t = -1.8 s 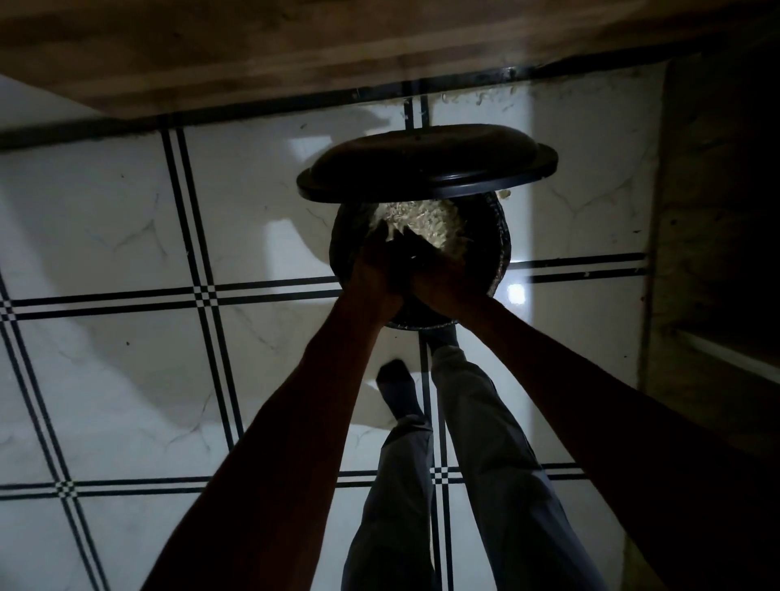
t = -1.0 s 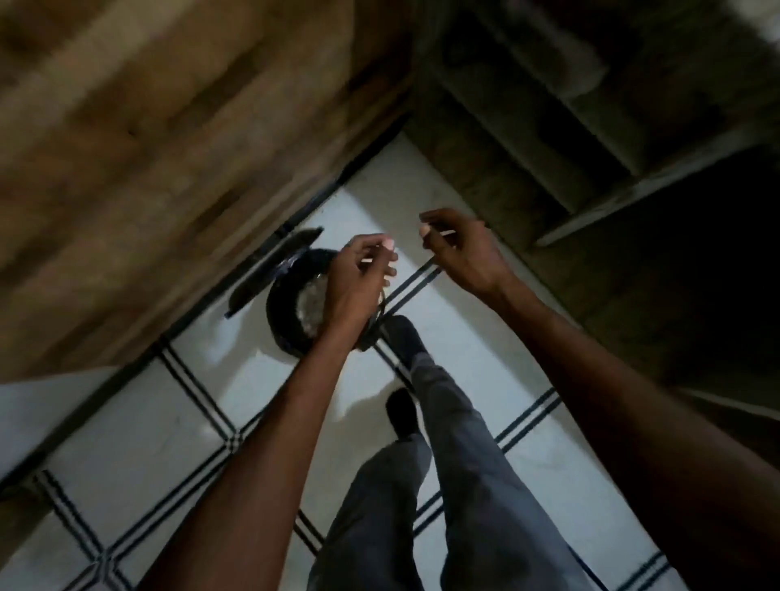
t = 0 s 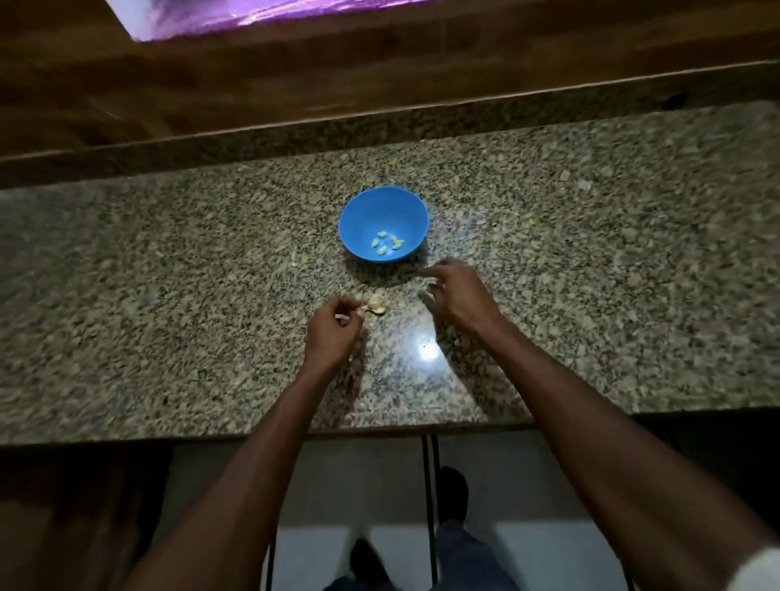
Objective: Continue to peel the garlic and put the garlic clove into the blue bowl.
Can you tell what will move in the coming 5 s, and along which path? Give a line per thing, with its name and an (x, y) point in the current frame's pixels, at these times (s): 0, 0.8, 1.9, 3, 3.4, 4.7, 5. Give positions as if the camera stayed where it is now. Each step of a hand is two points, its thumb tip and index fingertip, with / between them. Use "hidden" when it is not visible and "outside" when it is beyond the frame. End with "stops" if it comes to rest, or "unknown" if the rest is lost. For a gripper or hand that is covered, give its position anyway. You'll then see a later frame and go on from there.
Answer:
partial garlic bulb: (377, 303) (377, 303) (383, 301) (378, 304) (376, 308) (394, 300) (392, 299)
left hand: (359, 311)/(360, 308) (370, 284)/(365, 278) (370, 295)/(367, 295) (369, 301)/(373, 305) (367, 308)/(371, 309) (364, 317)/(363, 315) (369, 313)/(365, 313)
right hand: (434, 297)/(421, 281) (402, 230)/(398, 225) (384, 302)/(390, 296) (378, 299)/(385, 303) (373, 306)/(383, 307) (391, 300)/(401, 288) (374, 307)/(375, 306)

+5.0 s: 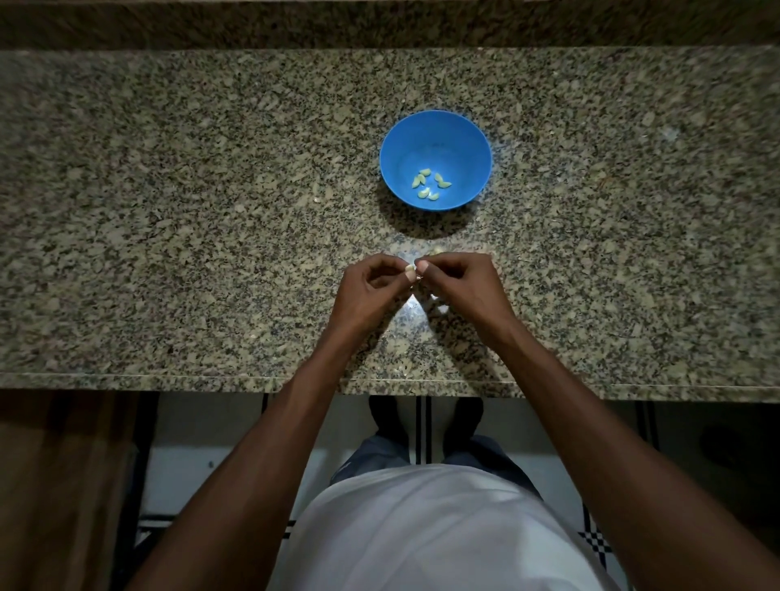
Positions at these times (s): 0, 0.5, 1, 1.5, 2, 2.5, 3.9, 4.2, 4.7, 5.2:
partial garlic bulb: (438, 257) (437, 255) (437, 255) (435, 255) (421, 255) (425, 254) (430, 267) (430, 265) (426, 273) (423, 269)
small garlic piece with thin tail: (412, 271) (412, 274) (409, 314) stops
left hand: (415, 273)/(408, 272) (411, 281)/(407, 275) (388, 263)/(396, 250) (432, 261)/(433, 248) (414, 259)/(413, 252) (416, 263)/(418, 255) (431, 269)/(423, 262) (430, 270)/(423, 265) (430, 280)/(417, 275) (426, 274)/(417, 270)
right hand: (420, 267)/(419, 265) (419, 282)/(413, 281) (434, 283)/(431, 280) (445, 260)/(437, 251) (430, 258)/(430, 256) (422, 261)/(428, 243) (432, 273)/(423, 256) (431, 275)/(425, 258) (434, 282)/(422, 269) (429, 280)/(420, 265)

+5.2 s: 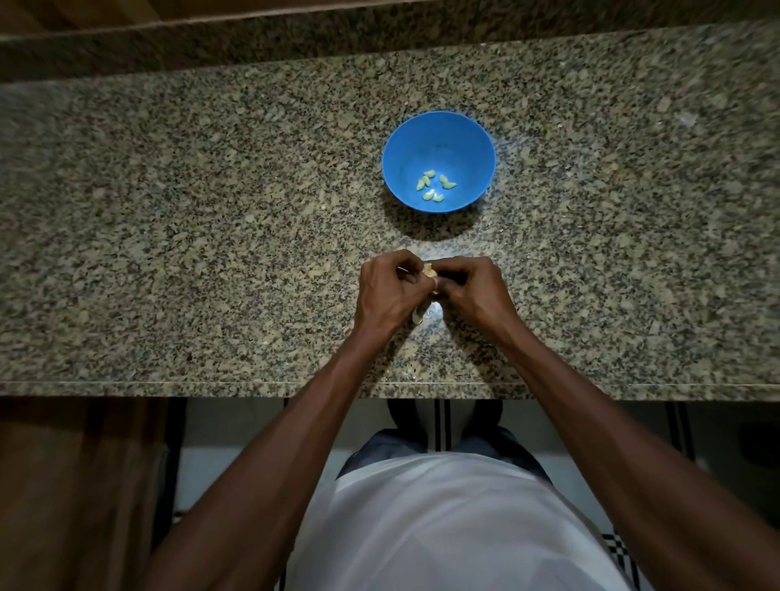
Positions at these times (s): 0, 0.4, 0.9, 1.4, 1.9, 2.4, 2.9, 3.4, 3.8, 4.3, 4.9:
garlic clove: hidden hidden hidden (395, 267) (420, 273) (444, 283) hidden hidden hidden (447, 287) hidden
left hand: (431, 277)/(423, 273) (424, 275)/(422, 270) (415, 272)/(410, 253) (396, 271)/(397, 263) (417, 281)/(411, 277) (396, 277)/(389, 254) (410, 282)/(390, 246) (401, 284)/(389, 245) stops
right hand: (435, 283)/(426, 268) (425, 282)/(423, 270) (427, 275)/(423, 262) (432, 268)/(427, 258) (428, 276)/(428, 268) (449, 289)/(444, 276) (451, 300)/(442, 303) (436, 284)/(434, 295) (420, 287)/(421, 290) (452, 292)/(446, 287) (450, 288)/(453, 306)

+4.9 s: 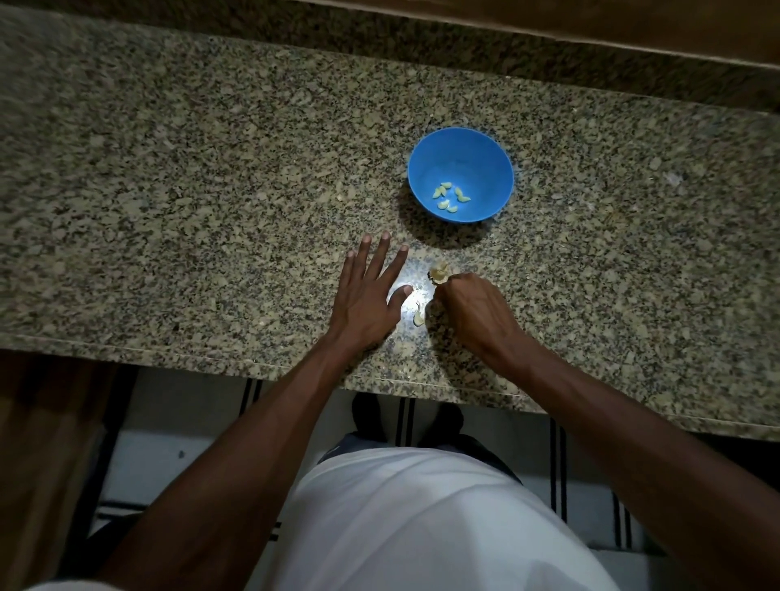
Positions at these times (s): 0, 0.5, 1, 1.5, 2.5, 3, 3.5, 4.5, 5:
left hand: (406, 284)/(399, 246) (406, 285)/(399, 245) (417, 275)/(416, 259) (432, 298)/(441, 289) (438, 292)/(432, 290) (439, 289)/(432, 282) (435, 298)/(438, 279) (431, 297)/(436, 294) (435, 297)/(435, 287)
right hand: (456, 295)/(459, 312) (446, 292)/(455, 311) (449, 289)/(446, 289) (449, 296)/(445, 300) (446, 295)/(444, 289) (442, 293)/(438, 284) (452, 297)/(448, 295) (448, 298)/(447, 295) (454, 302)/(453, 293)

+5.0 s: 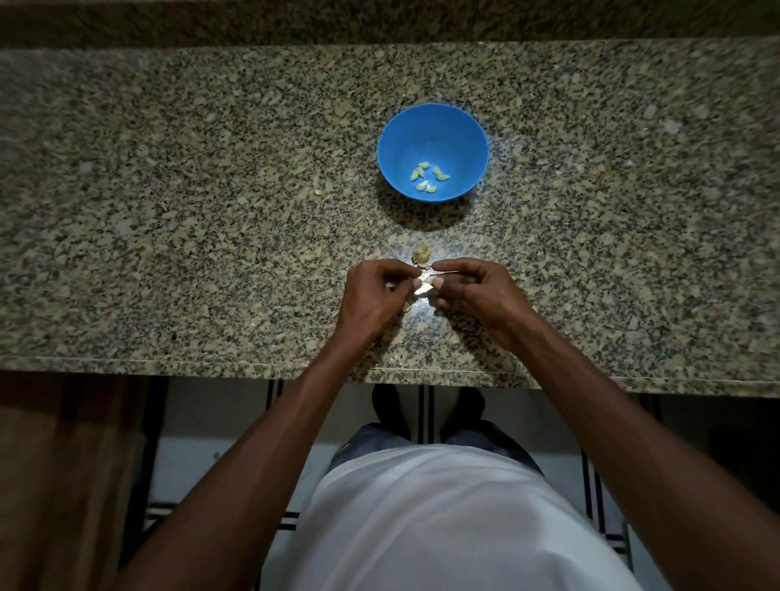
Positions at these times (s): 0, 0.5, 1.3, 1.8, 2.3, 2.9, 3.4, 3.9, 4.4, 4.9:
garlic clove: (428, 278) (425, 279) (427, 278) (437, 274) (449, 266) (470, 231) stops
bits of papery garlic skin: hidden hidden hidden (398, 282) (396, 285) (396, 285) (394, 291) (391, 296) (356, 287) (381, 300)
left hand: (417, 281)/(417, 271) (416, 281)/(416, 278) (416, 280)/(419, 270) (403, 280)/(412, 269) (388, 264)/(397, 254) (377, 263)/(378, 253) (389, 295)/(412, 274) (388, 292)/(392, 289) (365, 286)/(363, 284) (378, 299)/(383, 290)
right hand: (436, 284)/(436, 275) (431, 282)/(431, 280) (433, 286)/(427, 276) (443, 281)/(435, 274) (453, 268)/(453, 263) (476, 238)/(473, 230) (430, 301)/(423, 273) (419, 305)/(413, 310) (432, 291)/(425, 287) (446, 302)/(434, 306)

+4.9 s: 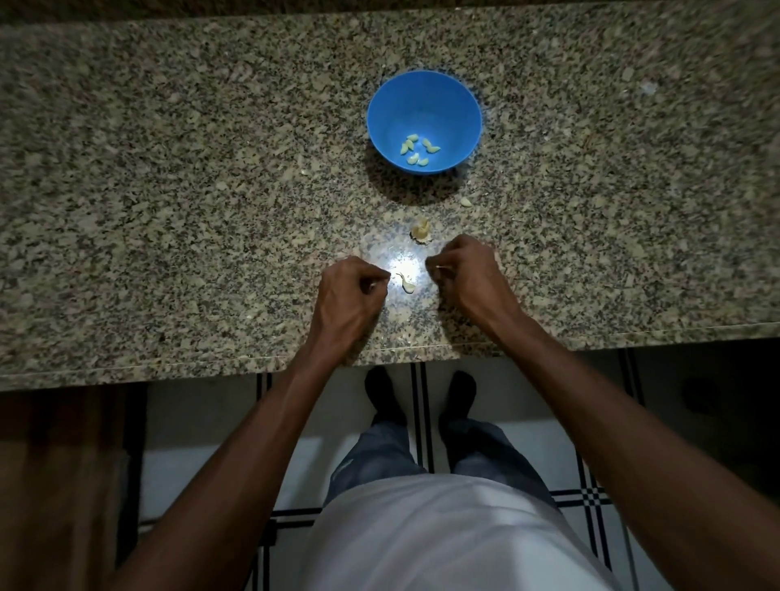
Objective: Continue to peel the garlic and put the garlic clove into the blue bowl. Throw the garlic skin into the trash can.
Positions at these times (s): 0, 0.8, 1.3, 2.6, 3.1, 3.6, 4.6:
small garlic piece with thin tail: (408, 285) (402, 309) (406, 287) (410, 292) (394, 302) (258, 412) outside
bits of papery garlic skin: (385, 279) (388, 313) (398, 292) hidden (374, 308) (252, 423) outside
left hand: (381, 279)/(385, 269) (390, 311)/(387, 295) (408, 286)/(403, 287) (394, 323)/(402, 328) (370, 309)/(373, 300) (260, 419)/(252, 411) outside
right hand: (449, 276)/(437, 281) (454, 315)/(443, 318) (457, 303)/(443, 304) (449, 313)/(433, 306) (408, 300)/(408, 302) (262, 410)/(270, 409) outside

